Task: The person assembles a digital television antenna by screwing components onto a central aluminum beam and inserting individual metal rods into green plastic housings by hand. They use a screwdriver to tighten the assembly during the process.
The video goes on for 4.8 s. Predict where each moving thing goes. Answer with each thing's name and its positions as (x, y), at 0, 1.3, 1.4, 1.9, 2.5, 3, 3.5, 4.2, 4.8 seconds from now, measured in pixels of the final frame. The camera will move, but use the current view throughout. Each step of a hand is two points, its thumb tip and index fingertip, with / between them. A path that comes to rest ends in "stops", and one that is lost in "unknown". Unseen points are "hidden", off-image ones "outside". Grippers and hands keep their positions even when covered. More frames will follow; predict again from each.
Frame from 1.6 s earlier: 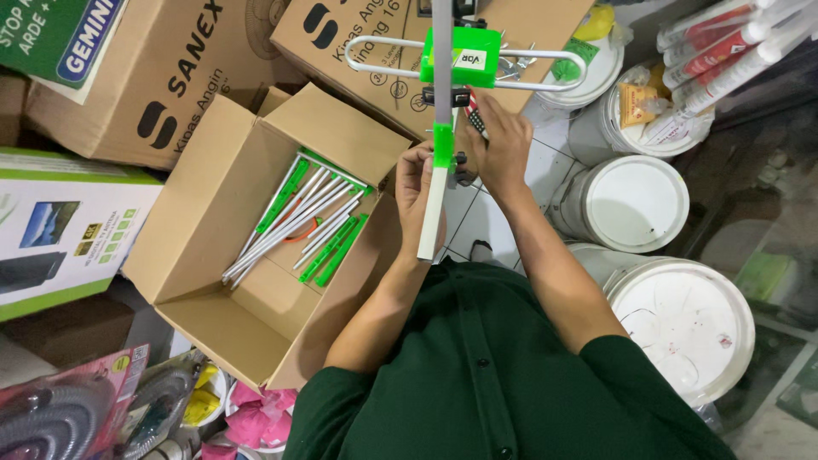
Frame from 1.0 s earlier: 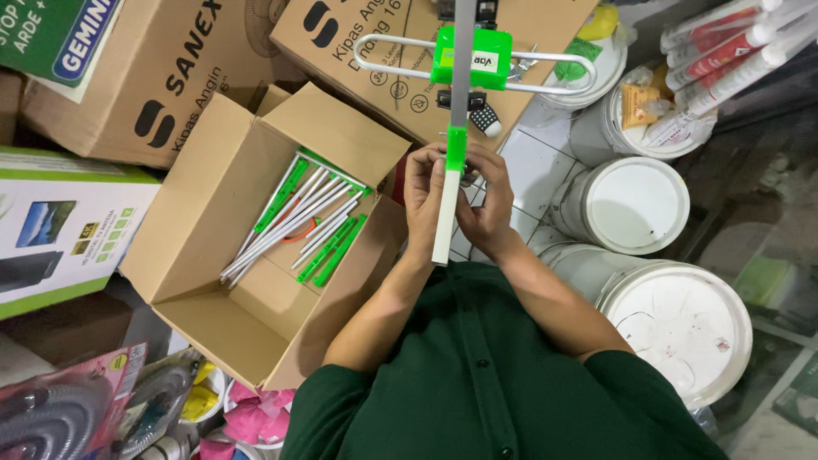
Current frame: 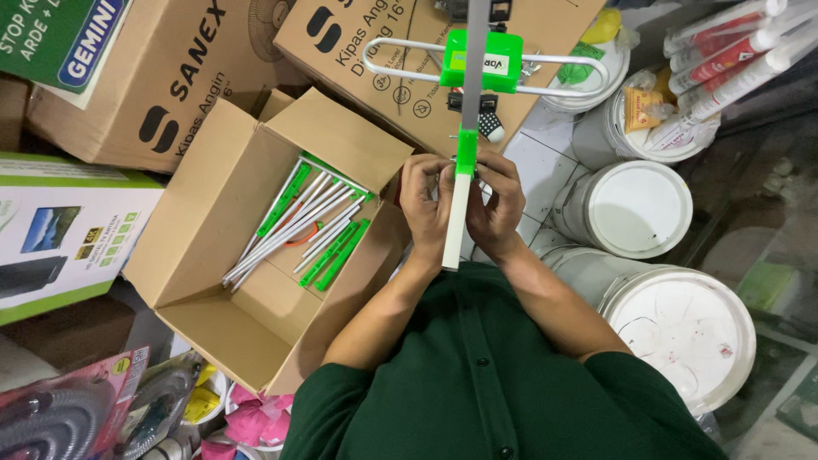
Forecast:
green and aluminum TV antenna: (477, 64) (474, 65) (471, 65) (482, 62) (483, 60) (495, 65) (505, 68) (508, 67) (521, 72)
left hand: (453, 166)/(448, 169) (455, 167)/(452, 164) (456, 165)/(451, 165) (458, 173)/(458, 167) (459, 175)/(456, 161) (465, 168)/(464, 164) (471, 175)/(470, 170) (471, 169)/(474, 173) (490, 178)/(483, 170)
right hand: (465, 174)/(477, 166) (472, 177)/(481, 167) (471, 177)/(481, 169) (468, 174)/(484, 163) (471, 175)/(486, 163) (472, 180)/(491, 166) (476, 184)/(499, 170) (481, 183)/(503, 169) (489, 185)/(513, 170)

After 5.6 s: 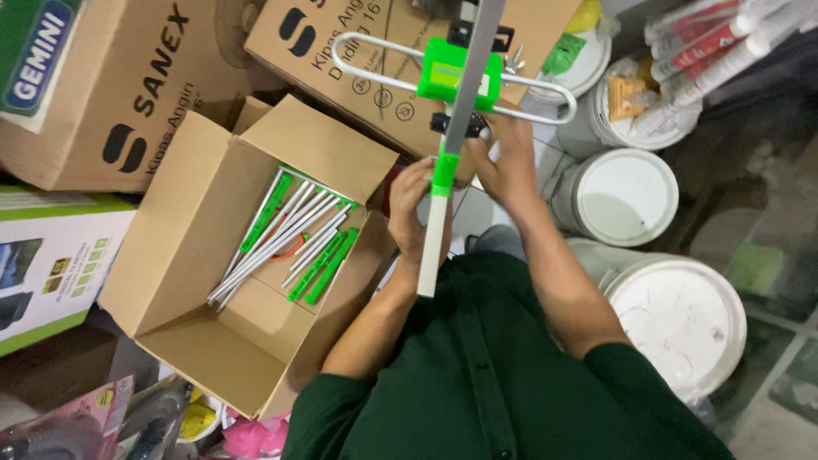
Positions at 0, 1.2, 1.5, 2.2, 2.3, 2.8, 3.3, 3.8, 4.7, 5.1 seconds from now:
green and aluminum TV antenna: (461, 77) (404, 58) (405, 60) (414, 66) (410, 66) (413, 66) (417, 67) (435, 70) (431, 76) (421, 75)
flag-patterned screwdriver: hidden (495, 203) (492, 204) (513, 187) (512, 186) (512, 186) (516, 190) (520, 190) (511, 196) (504, 193)
left hand: (446, 186)/(430, 175) (401, 171)/(384, 159) (402, 171)/(385, 157) (401, 178)/(394, 166) (399, 176)/(392, 165) (392, 174)/(395, 166) (397, 173)/(400, 167) (405, 170)/(410, 164) (398, 174)/(402, 168) (391, 173)/(396, 166)
right hand: (472, 137)/(477, 105) (528, 226)/(531, 202) (522, 227)/(523, 202) (569, 196)/(579, 175) (570, 196)/(583, 168) (560, 198)/(583, 169) (572, 208)/(592, 180) (562, 222)/(587, 182) (559, 210)/(572, 183) (554, 213)/(574, 182)

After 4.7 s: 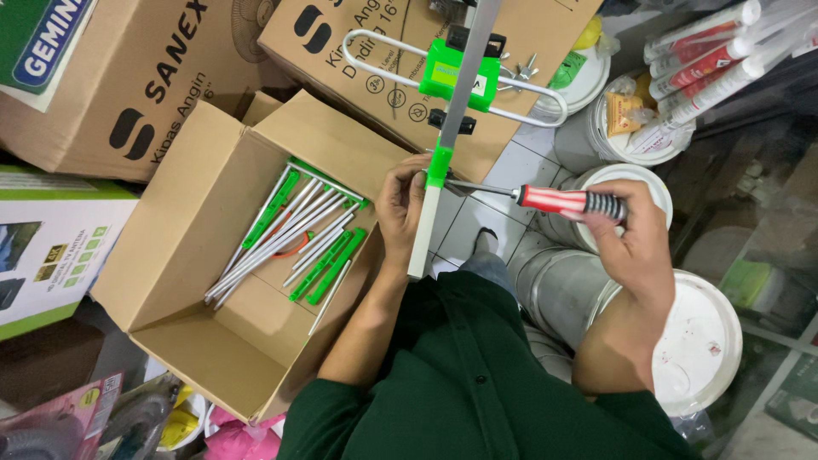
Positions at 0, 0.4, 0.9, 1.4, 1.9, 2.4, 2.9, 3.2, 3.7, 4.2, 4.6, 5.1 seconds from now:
green and aluminum TV antenna: (460, 78) (450, 76) (447, 77) (446, 79) (440, 77) (443, 76) (440, 72) (435, 69) (434, 74) (442, 73) (463, 73) (472, 73)
flag-patterned screwdriver: (537, 198) (520, 194) (518, 193) (520, 192) (521, 192) (519, 187) (517, 186) (513, 184) (511, 179) (537, 191) (611, 213) (693, 238)
left hand: (423, 174)/(427, 168) (416, 173)/(421, 166) (414, 175)/(419, 169) (415, 178)/(419, 171) (413, 177)/(417, 170) (416, 177)/(421, 172) (411, 175)/(416, 168) (410, 176)/(409, 167) (407, 173)/(410, 169) (415, 175)/(418, 171) (433, 180)/(435, 172) (446, 181)/(441, 173)
right hand: (584, 212)/(597, 186) (581, 215)/(601, 184) (580, 210)/(597, 186) (582, 213)/(592, 191) (586, 211)/(592, 187) (585, 206)/(596, 183) (581, 204)/(586, 186) (578, 205)/(587, 182) (570, 205)/(590, 181) (584, 213)/(604, 189) (619, 206)/(629, 175) (628, 203)/(646, 179)

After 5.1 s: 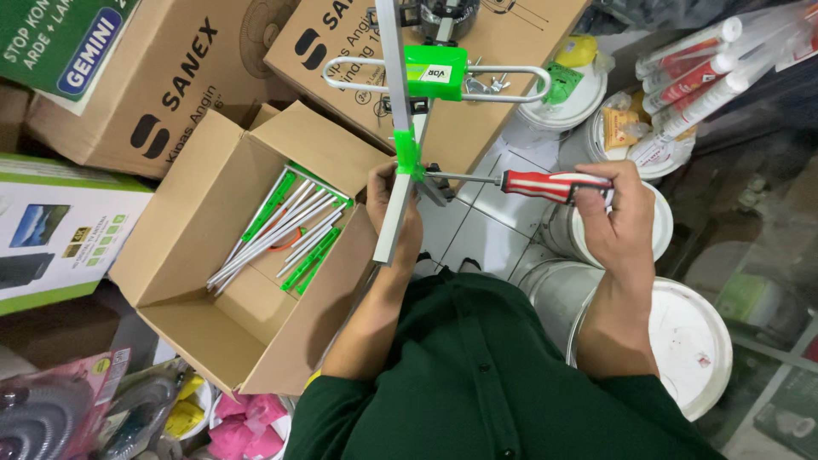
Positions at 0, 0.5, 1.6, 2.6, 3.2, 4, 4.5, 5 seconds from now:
green and aluminum TV antenna: (427, 75) (432, 70) (419, 71) (423, 83) (457, 104) (469, 127) (444, 116) (443, 127)
flag-patterned screwdriver: (519, 183) (525, 181) (442, 118) (413, 92) stops
left hand: (408, 174)/(404, 167) (409, 171)/(407, 162) (420, 171)/(408, 159) (427, 176)/(413, 165) (462, 203)/(458, 183) (469, 226)/(464, 185) (457, 217)/(437, 179) (462, 230)/(438, 190)
right hand: (566, 190)/(581, 168) (571, 203)/(590, 174) (447, 140)/(451, 112) (428, 201)/(425, 183) (477, 187)/(461, 170) (468, 186)/(455, 178) (449, 170)/(434, 167) (451, 188)/(435, 172)

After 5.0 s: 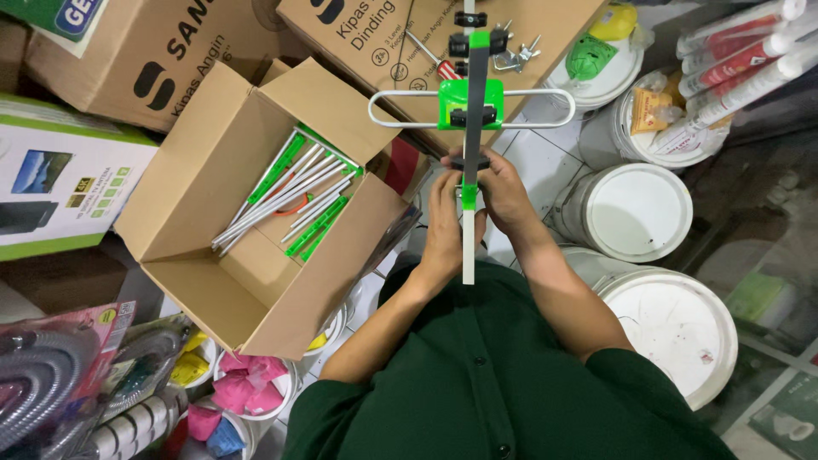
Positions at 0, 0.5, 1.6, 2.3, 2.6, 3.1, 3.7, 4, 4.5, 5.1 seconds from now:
green and aluminum TV antenna: (470, 106) (492, 128) (474, 122) (462, 107) (459, 95) (495, 75) (523, 69) (518, 70) stops
metal U-bolt mounting clamp: (514, 52) (514, 52) (514, 52) (506, 47) (537, 56) (557, 185) (549, 276) (550, 279) (536, 278) (531, 270)
left hand: (480, 217)/(458, 173) (448, 207)/(454, 182) (453, 183)/(458, 160) (449, 174)/(471, 149) (449, 162)/(470, 147) (486, 144)/(507, 123) (514, 123)/(523, 93) (509, 129)/(503, 89) (509, 135)/(504, 94) (505, 137)/(499, 101)
right hand: (472, 172)/(457, 153) (489, 179)/(476, 172) (477, 177)/(471, 167) (512, 64)/(518, 46) (542, 78)/(548, 71) (564, 197)/(551, 190) (564, 273)/(542, 272) (560, 275)/(537, 278) (543, 283)/(523, 280) (538, 275)/(523, 278)

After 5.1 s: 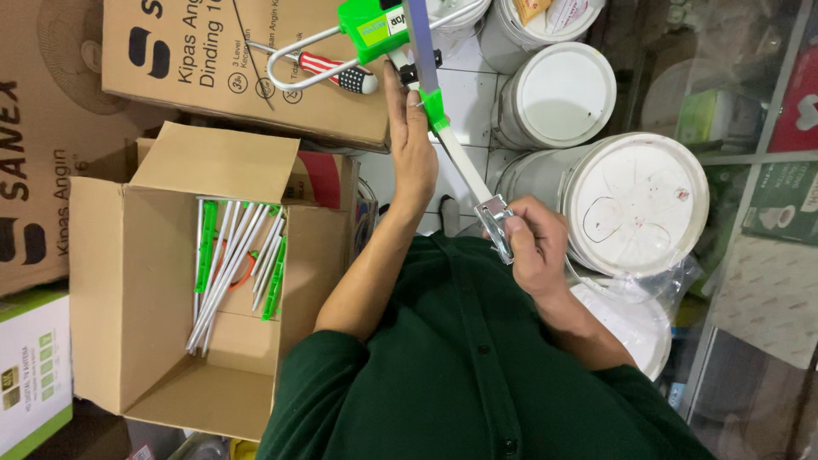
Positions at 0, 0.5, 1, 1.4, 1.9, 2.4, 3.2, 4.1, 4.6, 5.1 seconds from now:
green and aluminum TV antenna: (386, 28) (395, 31) (393, 35) (386, 27) (373, 20) (365, 19) (368, 18) (367, 22) (364, 44) (358, 49)
metal U-bolt mounting clamp: (498, 227) (476, 213) (467, 195) (457, 171) (443, 165) (436, 172) (437, 171) (435, 161) (428, 159) (417, 160)
left hand: (412, 97)/(388, 63) (420, 101)/(400, 65) (415, 105)/(394, 68) (414, 125)/(392, 70) (431, 131)/(405, 75) (418, 133)/(405, 76) (420, 131)/(419, 84) (416, 108)/(389, 61) (409, 151)/(417, 126) (415, 159)/(417, 128)
right hand: (513, 219)/(501, 228) (498, 206)/(500, 221) (468, 231)/(481, 177) (456, 209)/(483, 166) (456, 201)/(471, 175) (455, 187)/(457, 174) (462, 186)/(447, 191) (467, 180)/(459, 174) (454, 181)/(453, 174) (440, 186)/(437, 175)

